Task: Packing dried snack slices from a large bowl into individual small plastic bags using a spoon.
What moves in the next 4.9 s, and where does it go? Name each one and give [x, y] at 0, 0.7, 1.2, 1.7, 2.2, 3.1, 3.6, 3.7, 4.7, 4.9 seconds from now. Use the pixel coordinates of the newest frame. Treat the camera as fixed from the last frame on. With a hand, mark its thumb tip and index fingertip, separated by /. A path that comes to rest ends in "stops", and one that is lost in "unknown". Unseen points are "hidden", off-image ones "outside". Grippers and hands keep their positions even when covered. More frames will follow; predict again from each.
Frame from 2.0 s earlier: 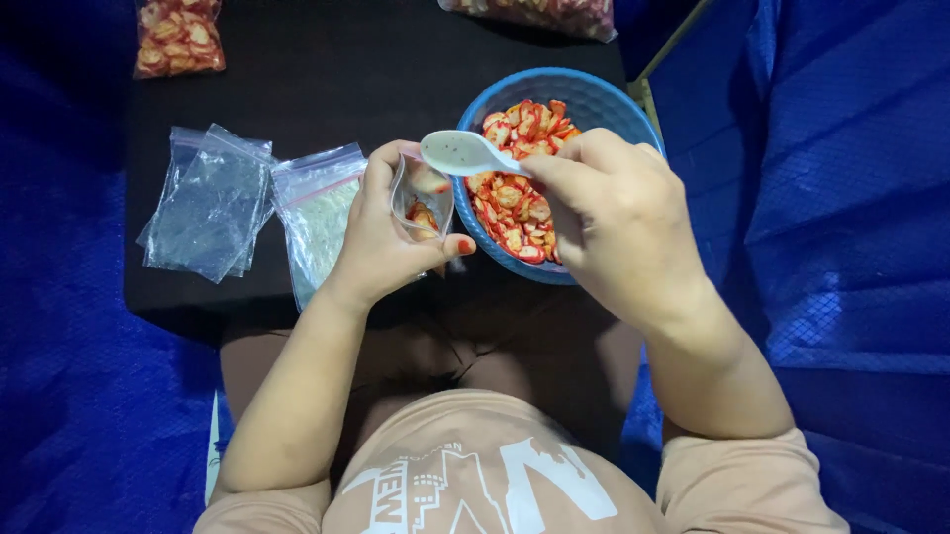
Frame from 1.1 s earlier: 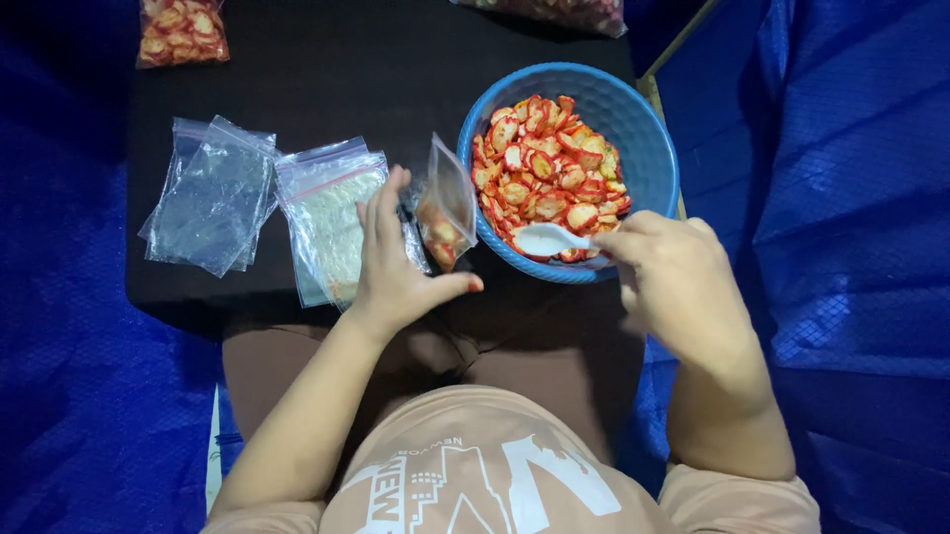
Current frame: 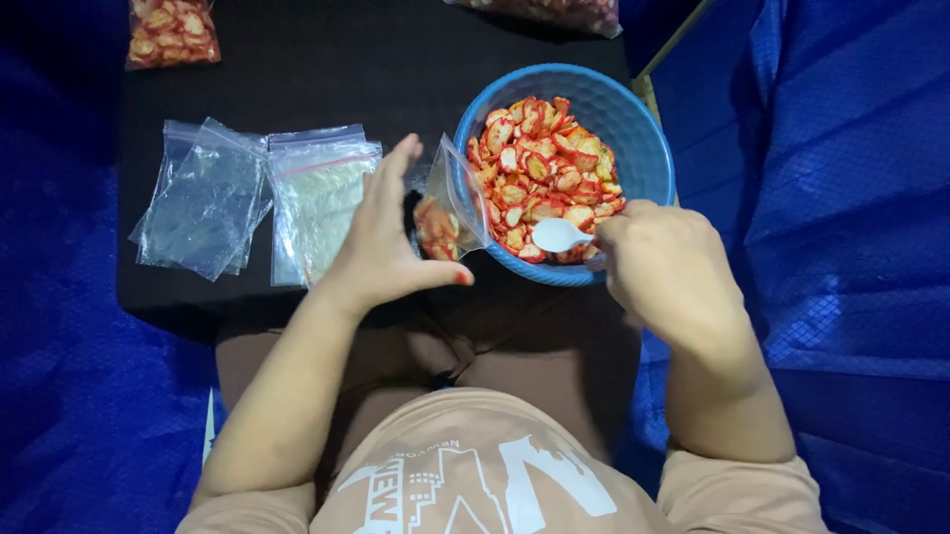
white plastic spoon: [567, 236] [552, 235] [543, 240] [556, 215] [473, 135] [551, 234] [545, 240] [545, 242] [464, 161] [501, 161]
small clear zip bag partly filled with snack slices: [448, 211] [449, 212] [442, 206] [444, 200] [427, 195] [436, 206] [429, 211] [426, 210] [427, 202] [422, 203]
left hand: [475, 286]/[418, 143] [493, 260]/[434, 149] [482, 244]/[433, 148] [484, 239]/[438, 151] [462, 212]/[423, 139] [483, 245]/[433, 170] [468, 259]/[422, 158] [465, 258]/[418, 158] [464, 243]/[421, 149] [459, 238]/[423, 167]
right hand: [613, 255]/[610, 250] [596, 256]/[584, 240] [592, 250]/[578, 244] [615, 229]/[595, 225] [554, 160]/[517, 150] [596, 245]/[584, 237] [591, 241]/[574, 244] [601, 240]/[585, 242] [535, 188]/[513, 164] [580, 216]/[556, 172]

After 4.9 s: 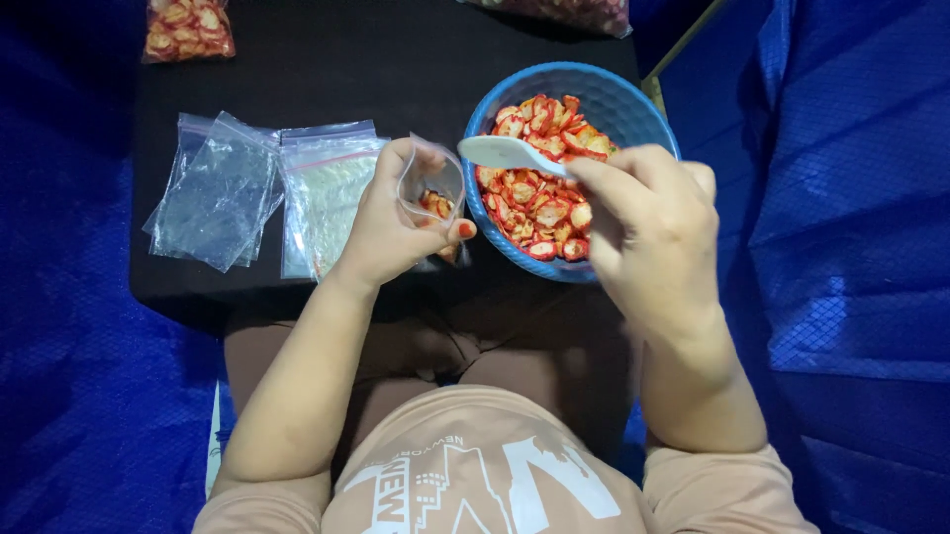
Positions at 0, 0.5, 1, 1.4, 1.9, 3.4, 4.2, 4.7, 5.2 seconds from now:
white plastic spoon: [517, 154] [573, 226] stops
small clear zip bag partly filled with snack slices: [433, 196] [401, 200] [391, 193] [393, 174] [390, 181] [388, 201] [390, 207] [394, 206] [400, 209]
left hand: [470, 232]/[436, 159] [452, 212]/[385, 159] [399, 272]/[362, 181] [388, 228]/[381, 180] [389, 237]/[381, 195] [404, 252]/[394, 202] [408, 268]/[401, 195] [394, 254]/[387, 203] [396, 257]/[393, 206]
right hand: [594, 212]/[572, 167] [461, 315]/[470, 236] [411, 246]/[409, 196] [406, 224]/[408, 183] [411, 219]/[409, 187] [419, 207]/[406, 173] [405, 230]/[405, 191] [408, 223]/[406, 208] [414, 223]/[426, 219]

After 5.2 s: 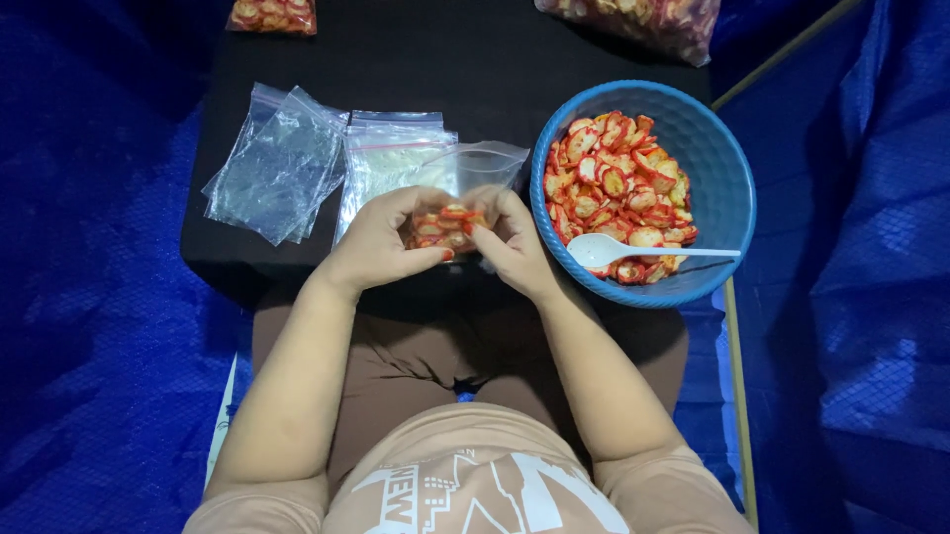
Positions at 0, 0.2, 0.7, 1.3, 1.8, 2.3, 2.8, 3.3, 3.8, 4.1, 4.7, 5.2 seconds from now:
small clear zip bag partly filled with snack slices: [456, 211] [459, 209] [461, 210] [460, 189] [460, 196] [458, 209] [454, 198] [456, 210] [452, 218] [452, 225] [458, 221] [468, 212]
left hand: [444, 257]/[449, 207] [445, 249]/[450, 200] [443, 242]/[441, 197] [449, 248]/[443, 189] [443, 246]/[452, 196] [447, 248]/[453, 189] [449, 238]/[444, 192] [448, 246]/[453, 194] [441, 244]/[453, 195] [435, 249]/[454, 201] [437, 250]/[458, 197] [449, 231]/[434, 152]
right hand: [468, 227]/[480, 224] [474, 229]/[479, 217] [479, 225]/[488, 209] [465, 233]/[487, 184] [496, 205]/[497, 196] [490, 217]/[494, 210] [473, 220]/[469, 206] [484, 205]/[475, 210] [471, 219]/[475, 221] [482, 237]/[477, 237] [494, 222]/[501, 184] [503, 210]/[506, 211]

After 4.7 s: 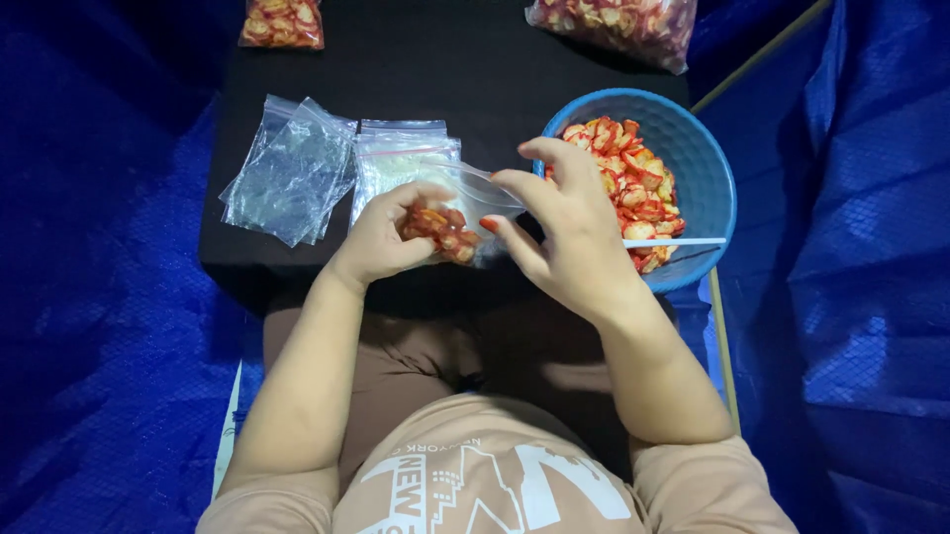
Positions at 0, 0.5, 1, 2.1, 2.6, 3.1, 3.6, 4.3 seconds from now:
white plastic spoon: [650, 243] [650, 243] [650, 243] [600, 252] [597, 211] [584, 221] [609, 246] [598, 253]
small clear zip bag partly filled with snack slices: [453, 218] [462, 210] [477, 201] [484, 207] [487, 217] stops
left hand: [433, 248]/[452, 197] [444, 230]/[428, 154] [516, 243]/[453, 136] [519, 244]/[476, 152] [525, 259]/[484, 162] stops
right hand: [488, 217]/[493, 180] [496, 206]/[498, 207] [486, 213]/[485, 211] [650, 260]/[636, 256] [639, 236]/[627, 223] [633, 245]/[617, 238] [654, 279]/[639, 265] [659, 267]/[641, 262]

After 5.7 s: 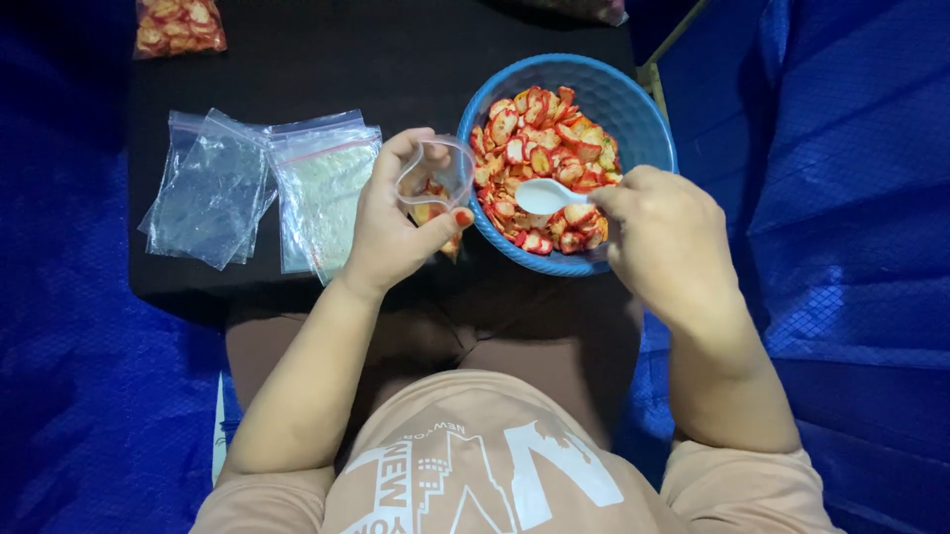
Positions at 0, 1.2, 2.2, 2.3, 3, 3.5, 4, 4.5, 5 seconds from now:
white plastic spoon: [555, 196] [584, 148] [602, 198] [600, 197] [606, 180] [575, 189] [498, 148] [600, 189] [577, 182]
small clear zip bag partly filled with snack slices: [435, 191] [446, 219] [440, 202] stops
left hand: [475, 215]/[431, 133] [478, 238]/[454, 178] [484, 220]/[447, 154] [472, 225]/[445, 158] [486, 226]/[449, 155] [469, 226]/[443, 158] [486, 222]/[448, 151] [489, 226]/[453, 152] [494, 228]/[460, 156]
right hand: [617, 210]/[597, 199] [640, 179]/[617, 172] [656, 218]/[640, 214] [655, 219]/[639, 213] [654, 207]/[639, 200] [628, 215]/[615, 206] [579, 177]/[548, 172] [666, 207]/[644, 207] [626, 208]/[613, 203]

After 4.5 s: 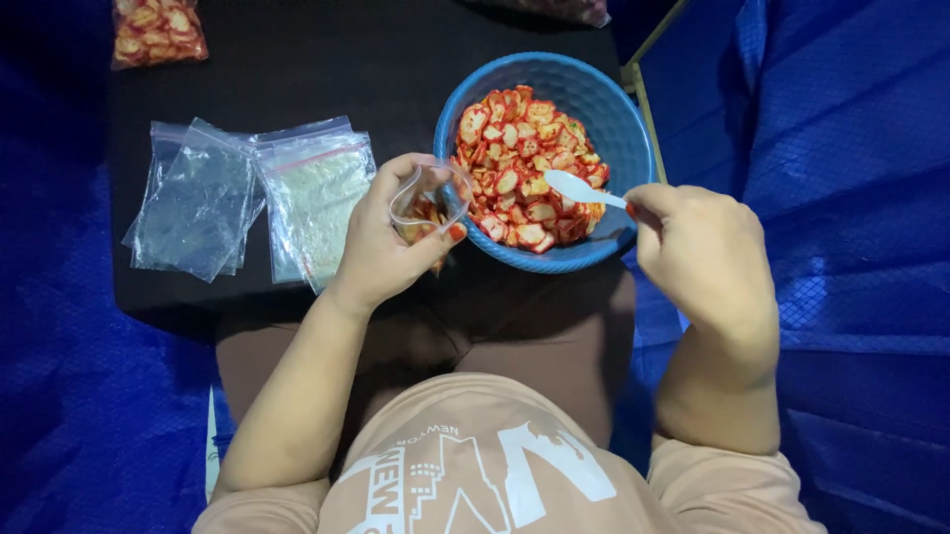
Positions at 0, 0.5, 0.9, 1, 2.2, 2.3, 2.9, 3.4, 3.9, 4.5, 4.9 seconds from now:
white plastic spoon: [585, 191] [562, 184] [553, 173] [551, 167] [532, 190] [529, 178] [516, 170] [484, 141] [521, 170] [508, 181] [509, 189]
left hand: [476, 231]/[437, 160] [480, 233]/[443, 163] [474, 233]/[438, 164] [477, 233]/[441, 162] [470, 224]/[439, 157] [468, 226]/[438, 158] [467, 225]/[437, 160] [464, 228]/[432, 165] [467, 223]/[434, 158] [456, 219]/[427, 157] [457, 220]/[428, 155]
right hand: [650, 207]/[629, 208] [612, 209]/[599, 205] [601, 204]/[588, 196] [601, 199]/[589, 192] [590, 203]/[572, 196] [588, 198]/[568, 191] [566, 197]/[552, 187] [561, 176]/[534, 167] [571, 186]/[560, 181] [549, 208]/[549, 187] [552, 198]/[553, 207]

